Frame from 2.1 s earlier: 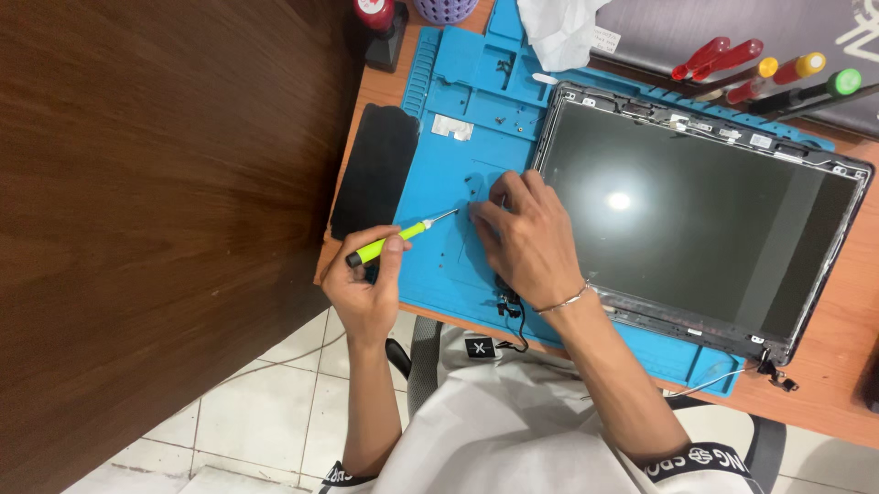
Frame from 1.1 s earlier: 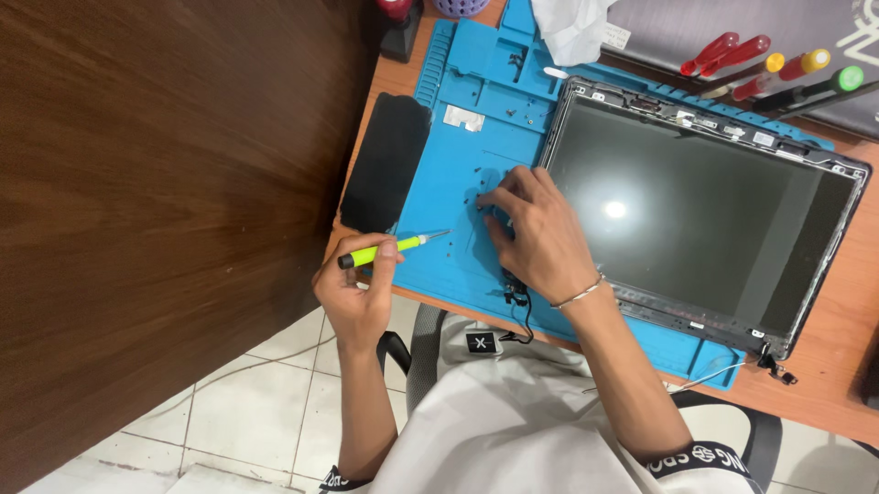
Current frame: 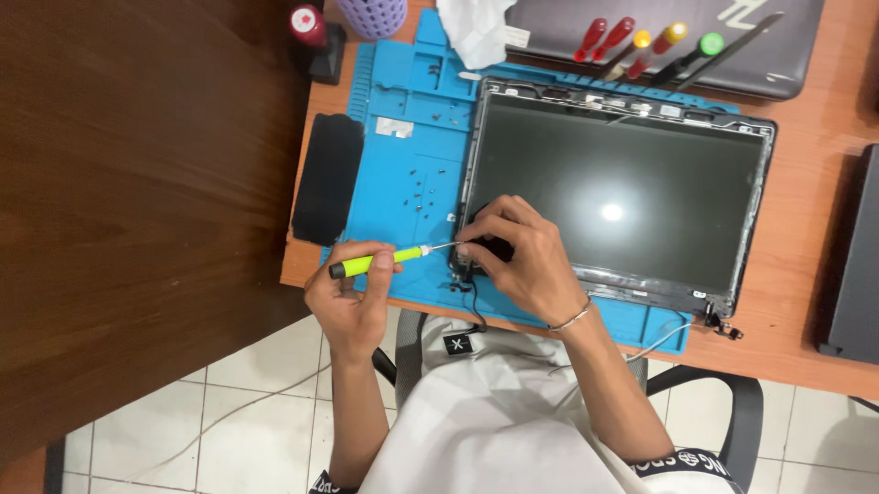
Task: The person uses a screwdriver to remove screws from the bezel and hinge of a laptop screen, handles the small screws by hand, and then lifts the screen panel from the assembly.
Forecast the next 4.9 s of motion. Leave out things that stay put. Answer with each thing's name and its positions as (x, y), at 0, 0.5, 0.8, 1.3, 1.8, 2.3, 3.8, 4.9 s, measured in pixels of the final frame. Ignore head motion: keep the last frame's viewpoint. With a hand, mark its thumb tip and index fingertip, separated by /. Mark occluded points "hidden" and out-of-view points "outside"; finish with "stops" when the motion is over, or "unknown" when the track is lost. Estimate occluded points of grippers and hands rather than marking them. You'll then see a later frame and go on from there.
neon green screwdriver: (391, 258) (476, 256) (591, 269) (742, 285) (749, 300) (747, 300) hidden (753, 295)
small black screw: (460, 243) (536, 256) (619, 265) hidden hidden hidden hidden hidden
left hand: (385, 252)/(387, 250) (485, 246)/(478, 244) (610, 270)/(601, 262) (763, 301)/(752, 282) (761, 316)/(755, 303) (758, 315)/(750, 301) (707, 315)/(752, 304) (723, 308)/(745, 300)
right hand: (463, 250)/(462, 237) (532, 260)/(543, 249) (605, 263)/(622, 257) (699, 286)/(721, 282) (715, 312)/(733, 286) (708, 310)/(725, 286) stops

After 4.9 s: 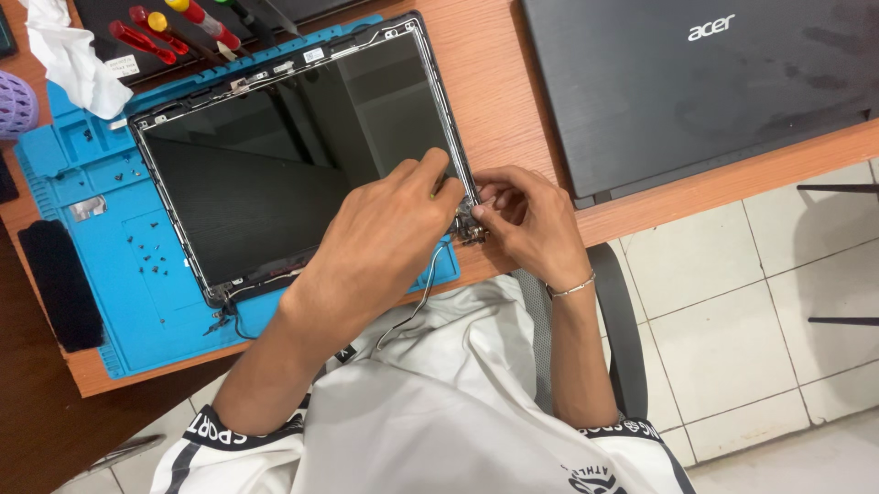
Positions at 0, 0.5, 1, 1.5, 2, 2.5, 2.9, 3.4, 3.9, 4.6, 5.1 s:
neon green screwdriver: (444, 188) (440, 189) (440, 202) (441, 203) (443, 206) (437, 198) (430, 204) (420, 212) (192, 296) (131, 348) (125, 337)
left hand: (423, 217)/(438, 197) (424, 217)/(437, 200) (416, 213)/(430, 201) (421, 216)/(432, 202) (414, 217)/(431, 204) (418, 225)/(435, 207) (430, 245)/(446, 220) (406, 228)/(417, 216) (185, 303)/(179, 294) (132, 353)/(123, 344) (129, 345)/(115, 335)
right hand: (475, 212)/(477, 179) (475, 212)/(477, 179) (475, 212)/(478, 178) (476, 213)/(476, 180) (475, 212)/(477, 179) (476, 213)/(478, 179) (475, 212)/(478, 179) (486, 200)/(483, 175) (295, 265)/(284, 238) (182, 301)/(185, 287) (180, 275)/(180, 269)

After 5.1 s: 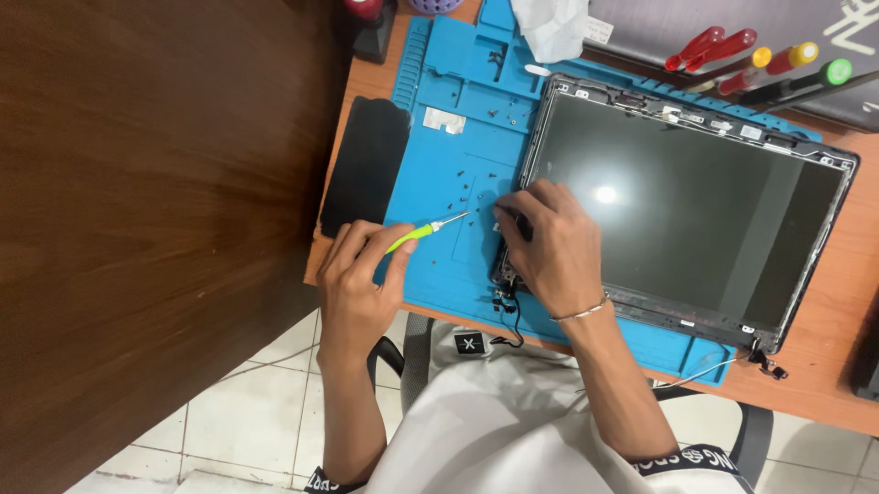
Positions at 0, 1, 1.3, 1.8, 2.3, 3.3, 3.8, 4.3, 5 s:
neon green screwdriver: (415, 235) (461, 250) (522, 261) (726, 305) (799, 344) hidden hidden hidden hidden
small black screw: (477, 210) (527, 234) (590, 258) (793, 331) hidden hidden hidden hidden hidden
left hand: (411, 244)/(408, 227) (458, 258)/(456, 243) (515, 269)/(522, 253) (722, 317)/(713, 304) (795, 349)/(776, 340) (752, 347)/(802, 340) (749, 337)/(789, 331) (770, 362)/(806, 352) (780, 352)/(800, 347)
right hand: (499, 213)/(503, 208) (525, 241)/(529, 227) (581, 259)/(583, 246) (731, 322)/(759, 293) (766, 340)/(783, 320) stops

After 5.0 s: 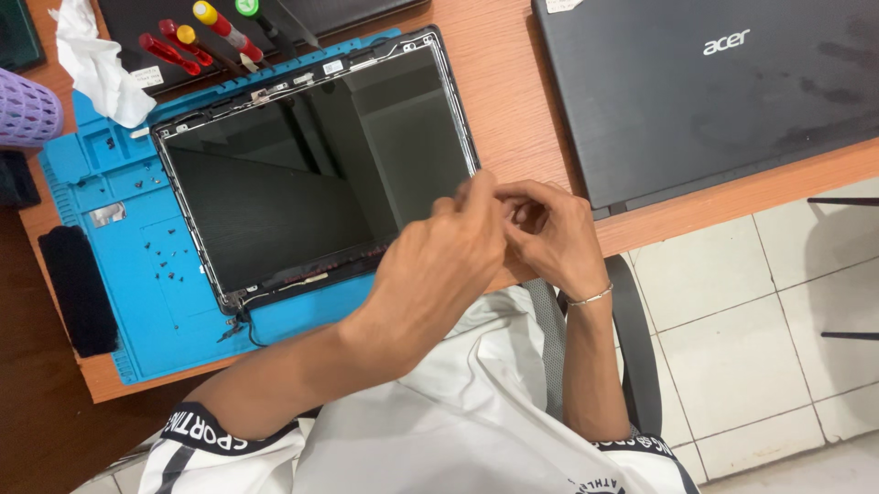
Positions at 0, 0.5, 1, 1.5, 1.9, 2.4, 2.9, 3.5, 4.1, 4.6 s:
neon green screwdriver: hidden hidden hidden hidden hidden (404, 215) (205, 329) (144, 366) (154, 354) (147, 357)
left hand: (446, 235)/(449, 222) (443, 250)/(462, 222) (442, 247)/(445, 227) (457, 228)/(459, 217) (458, 237)/(466, 218) (402, 219)/(384, 218) (197, 339)/(191, 330) (141, 372)/(141, 363) (151, 360)/(149, 350) (145, 362)/(146, 354)
right hand: (498, 220)/(498, 194) (499, 223)/(497, 193) (492, 221)/(493, 192) (496, 220)/(499, 196) (497, 222)/(499, 198) (498, 215)/(491, 188) (299, 274)/(289, 246) (196, 287)/(180, 269) (193, 277)/(188, 271) (196, 277)/(185, 270)

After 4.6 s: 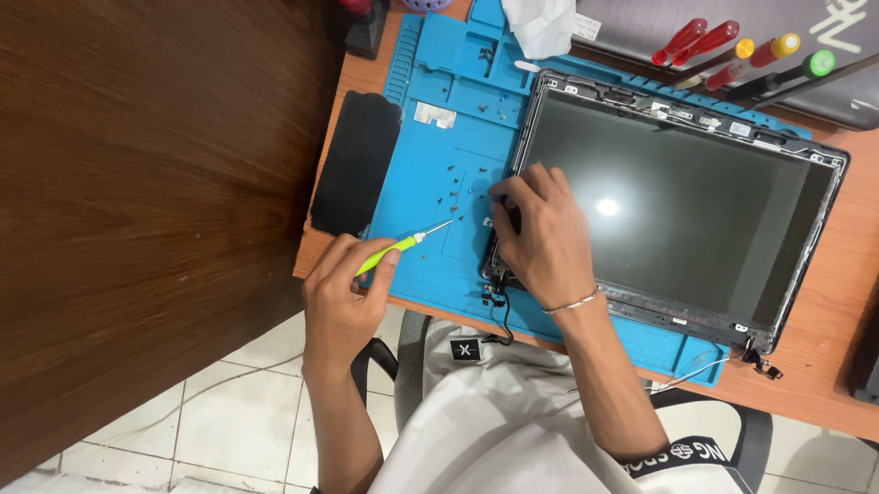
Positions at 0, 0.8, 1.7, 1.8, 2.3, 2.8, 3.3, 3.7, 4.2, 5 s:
neon green screwdriver: (397, 247) (408, 216) (533, 256) (556, 260) (689, 302) (793, 323) (822, 342) hidden hidden hidden
small black screw: (453, 193) (464, 187) (597, 243) (618, 250) (731, 302) (817, 325) (862, 358) hidden hidden hidden
left hand: (395, 252)/(394, 242) (407, 222)/(404, 212) (525, 259)/(521, 248) (546, 267)/(543, 252) (679, 304)/(684, 289) (776, 325)/(792, 308) (816, 350)/(803, 340) (787, 352)/(789, 355) (770, 358)/(798, 353) (781, 353)/(796, 346)
right hand: (495, 208)/(496, 197) (498, 218)/(506, 193) (598, 251)/(600, 235) (614, 258)/(615, 240) (716, 302)/(707, 288) (785, 323)/(772, 303) (800, 337)/(817, 304) (751, 340)/(763, 313) (749, 337)/(763, 311) (748, 347)/(762, 322)

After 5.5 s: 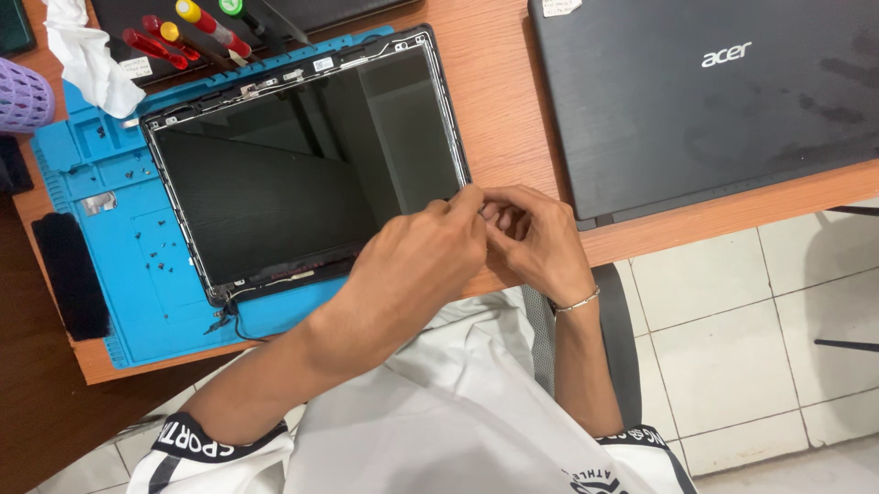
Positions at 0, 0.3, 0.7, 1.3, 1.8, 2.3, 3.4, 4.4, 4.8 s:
left hand: (442, 245)/(439, 236) (451, 242)/(448, 230) (438, 240)/(440, 233) (443, 234)/(435, 234) (431, 250)/(436, 245) (429, 253)/(436, 247) (436, 258)/(436, 251) (444, 247)/(441, 261) (450, 244)/(443, 249)

